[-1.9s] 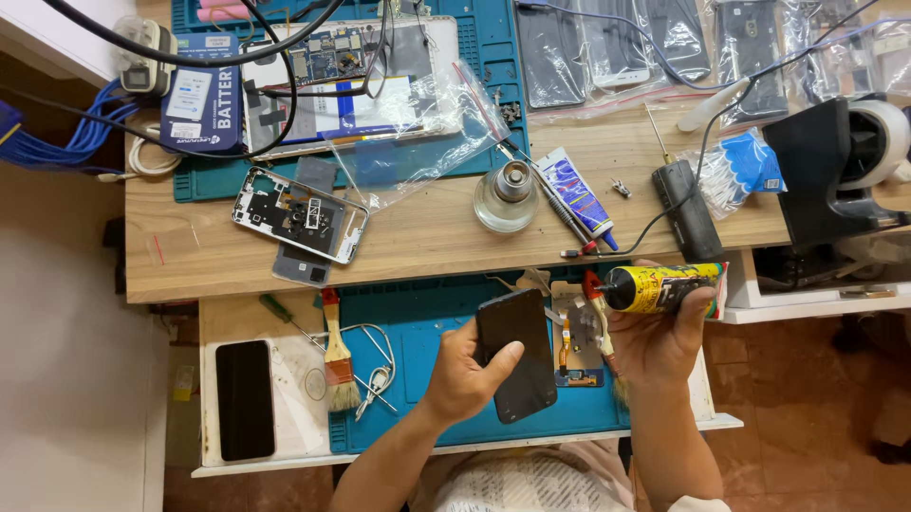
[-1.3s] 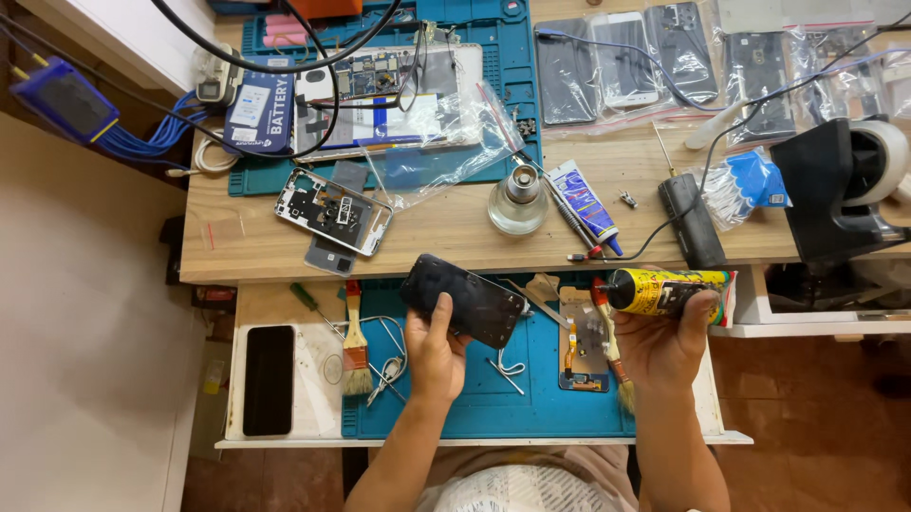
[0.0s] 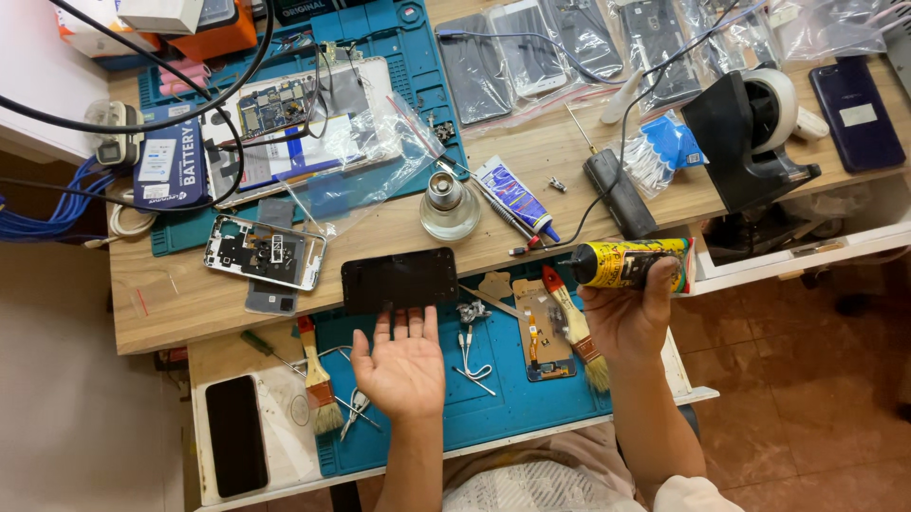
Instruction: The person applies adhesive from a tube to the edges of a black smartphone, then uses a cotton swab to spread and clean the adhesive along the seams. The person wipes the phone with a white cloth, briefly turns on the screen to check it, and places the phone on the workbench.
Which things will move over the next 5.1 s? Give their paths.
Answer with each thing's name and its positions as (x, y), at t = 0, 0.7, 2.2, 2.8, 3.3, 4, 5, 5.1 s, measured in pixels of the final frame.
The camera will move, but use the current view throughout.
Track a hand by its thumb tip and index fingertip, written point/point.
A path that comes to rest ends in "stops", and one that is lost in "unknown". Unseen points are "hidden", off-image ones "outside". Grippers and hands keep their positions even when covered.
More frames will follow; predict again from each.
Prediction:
yellow adhesive tube: (631, 266) (580, 297) (448, 339) (455, 337) (457, 337) (460, 340) (466, 345) (467, 349)
small metallic tube cap: (557, 185) (557, 185) (499, 290) (498, 300) (498, 300) (504, 309) (499, 321) (499, 322)
left hand: (359, 343)/(380, 312) (485, 383)/(490, 324) (473, 362)/(455, 313) (479, 362)/(459, 314) (481, 362)/(461, 315) (482, 365)/(464, 317) (491, 372)/(474, 321) (492, 376)/(475, 324)
right hand: (672, 274)/(636, 247) (588, 317)/(566, 279) (496, 304)/(486, 295) (500, 311)/(490, 302) (501, 311)/(491, 302) (515, 313)/(501, 310) (496, 319)/(511, 329) (496, 327)/(497, 329)

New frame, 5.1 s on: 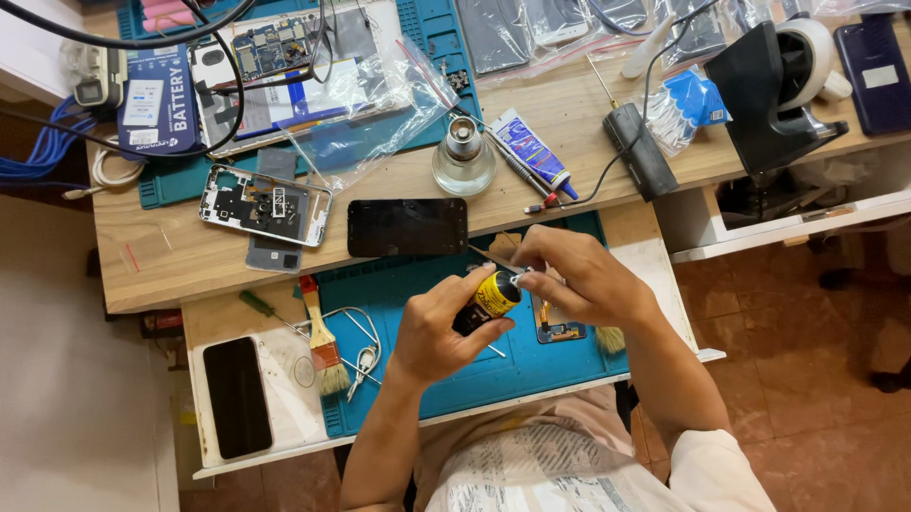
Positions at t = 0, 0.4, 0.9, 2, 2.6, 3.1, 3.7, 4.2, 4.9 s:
black smartphone: (407, 228) (407, 228) (407, 228) (405, 243) (378, 228) (383, 242) (361, 246) (374, 244) (408, 265)
yellow adhesive tube: (487, 303) (498, 304) (542, 325) (530, 323) stops
small metallic tube cap: (520, 276) (541, 279) (567, 283) (543, 263) stops
white cotton swab: (494, 348) (494, 348) (494, 348) (494, 348) (494, 348) (494, 348) (494, 348) (472, 345) (494, 138)
left hand: (513, 330)/(496, 277) (526, 332)/(507, 277) (469, 350)/(462, 311) (412, 259)/(400, 261) (373, 260)/(348, 232) (385, 264)/(358, 243) (361, 267)/(331, 243) (374, 267)/(347, 246) (410, 276)/(389, 247)
right hand: (521, 278)/(519, 282) (534, 274)/(547, 292) (573, 273)/(572, 290) (595, 242)/(586, 221) (601, 238)/(599, 212) (497, 289)/(508, 288) (503, 364)/(506, 353) (500, 362)/(489, 356) (499, 151)/(493, 141)

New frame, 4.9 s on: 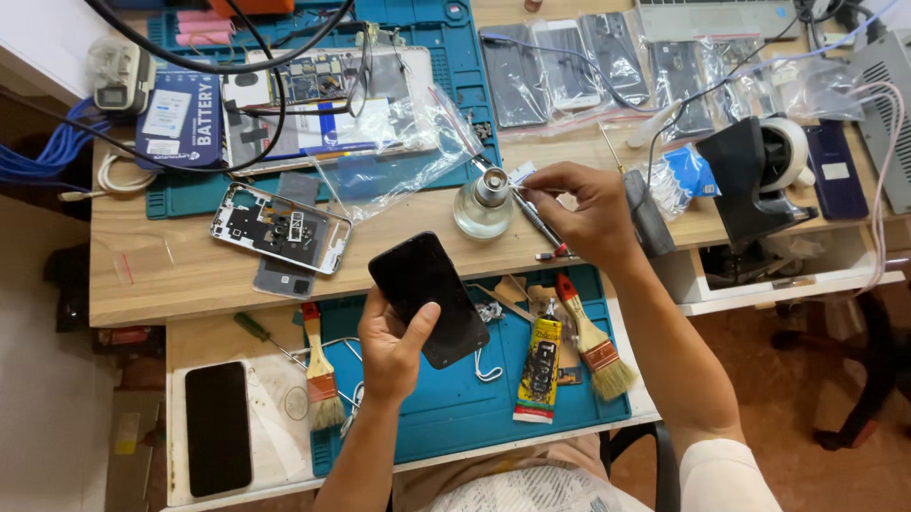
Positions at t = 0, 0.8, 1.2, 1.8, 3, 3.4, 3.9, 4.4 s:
black smartphone: (428, 300) (430, 303) (438, 310) (425, 305) (476, 307) (483, 306) (492, 323) (494, 349)
white cotton swab: (530, 189) hidden hidden (515, 322) (504, 273) (510, 271) (521, 274) (530, 280)
left hand: (435, 312)/(417, 282) (443, 314)/(432, 297) (452, 317)/(441, 303) (438, 316)/(424, 299) (485, 333)/(473, 300) (491, 340)/(474, 300) (496, 347)/(489, 322) (485, 356)/(488, 321)
right hand: (532, 201)/(529, 192) (508, 176)/(512, 184) (505, 176)/(513, 183) (522, 327)/(524, 333) (508, 286)/(507, 278) (516, 286)/(516, 276) (529, 286)/(526, 279) (543, 284)/(534, 283)

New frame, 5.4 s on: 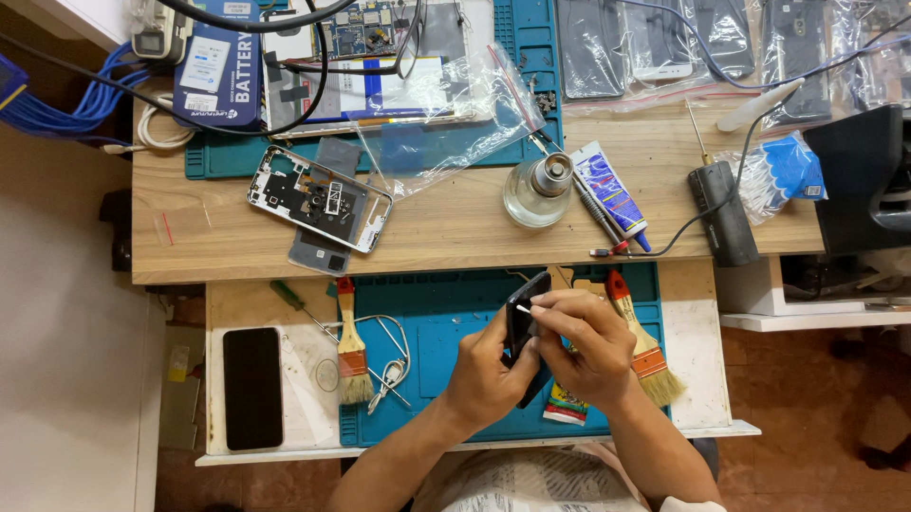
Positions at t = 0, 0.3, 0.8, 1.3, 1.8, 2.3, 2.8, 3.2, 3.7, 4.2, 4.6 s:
white cotton swab: (528, 310) (526, 310) (527, 315) (531, 314) (531, 309) (528, 314) (536, 306) (540, 302) (544, 298) (552, 292) (561, 286)
right hand: (543, 327)/(538, 323) (543, 331)/(535, 323) (547, 332)/(535, 329) (547, 333)/(539, 328) (549, 329)/(538, 323) (548, 337)/(536, 328) (553, 329)/(544, 321) (555, 328)/(547, 317) (558, 323)/(553, 313) (565, 316)/(558, 306) (571, 311)/(567, 301)

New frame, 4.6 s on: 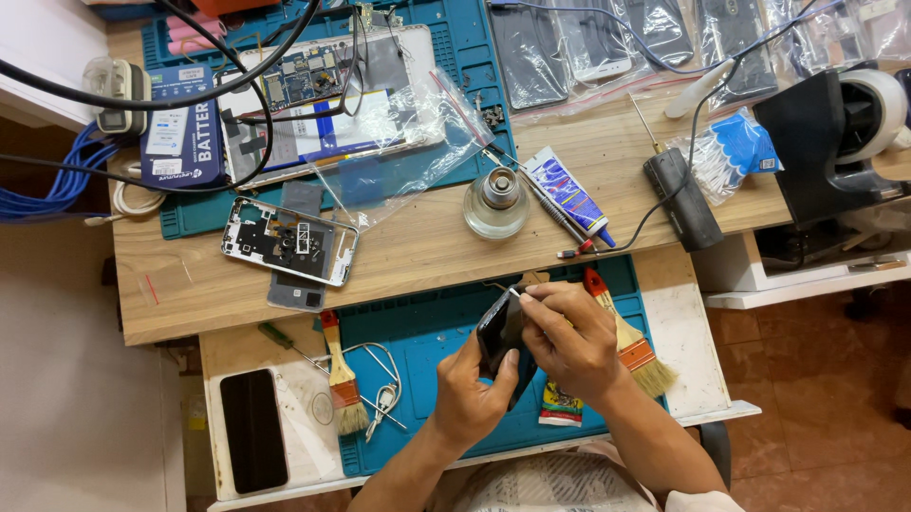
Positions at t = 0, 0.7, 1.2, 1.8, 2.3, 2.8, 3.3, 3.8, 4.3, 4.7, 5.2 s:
white cotton swab: (518, 294) (551, 279) (545, 284) (541, 290) (552, 304) (529, 300) (528, 303) (522, 316) (513, 335) (532, 324) (512, 334)
left hand: (517, 363)/(507, 326) (515, 368)/(504, 332) (516, 366)/(511, 346) (512, 363)/(508, 329) (519, 363)/(512, 325) (514, 359)/(501, 321) (515, 356)/(505, 319) stops
right hand: (531, 318)/(525, 309) (561, 294)/(559, 289) (557, 304)/(552, 290) (554, 303)/(546, 297) (559, 314)/(557, 309) (540, 315)/(538, 308) (539, 316)/(536, 310) (535, 323)/(529, 321) (529, 347)/(521, 344) (550, 335)/(546, 327) (529, 345)/(525, 337)

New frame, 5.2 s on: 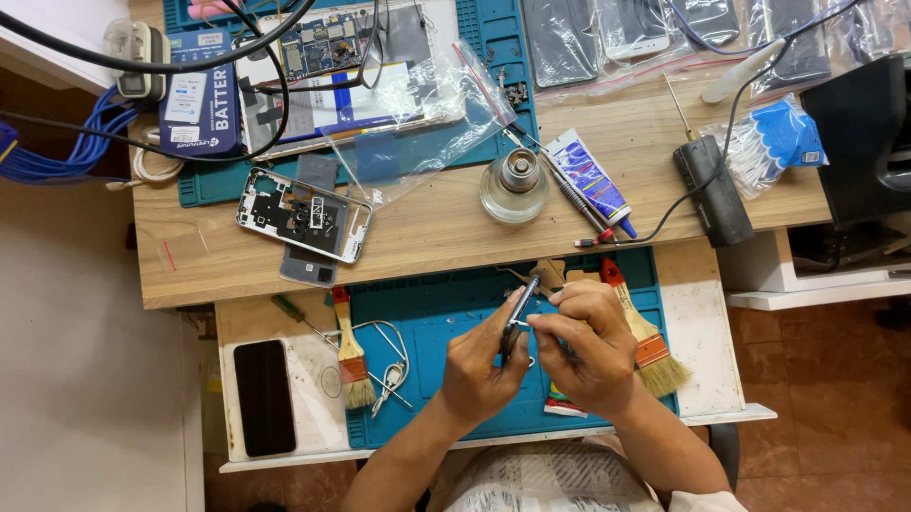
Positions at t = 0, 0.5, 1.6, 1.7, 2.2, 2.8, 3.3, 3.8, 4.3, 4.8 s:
black smartphone: (517, 321) (518, 320) (523, 323) (524, 325) (523, 328) (523, 328) (523, 329) (525, 325) (523, 332) (527, 347)
white cotton swab: (522, 323) (551, 299) (561, 293) (560, 294) (566, 300) (557, 297) (561, 299) (544, 316) (584, 293) (568, 284)
left hand: (529, 343)/(519, 304) (531, 348)/(521, 309) (535, 352)/(524, 315) (536, 353)/(527, 315) (535, 353)/(526, 317) (535, 352)/(526, 316) (534, 353)/(527, 316) (534, 349)/(528, 315) (529, 353)/(524, 342) (523, 351)/(525, 322)
right hand: (539, 336)/(536, 327) (568, 313)/(565, 305) (579, 306)/(571, 297) (579, 309)/(573, 300) (585, 313)/(576, 306) (575, 317)/(569, 305) (582, 319)/(575, 306) (561, 335)/(556, 322) (603, 308)/(592, 299) (585, 298)/(573, 290)

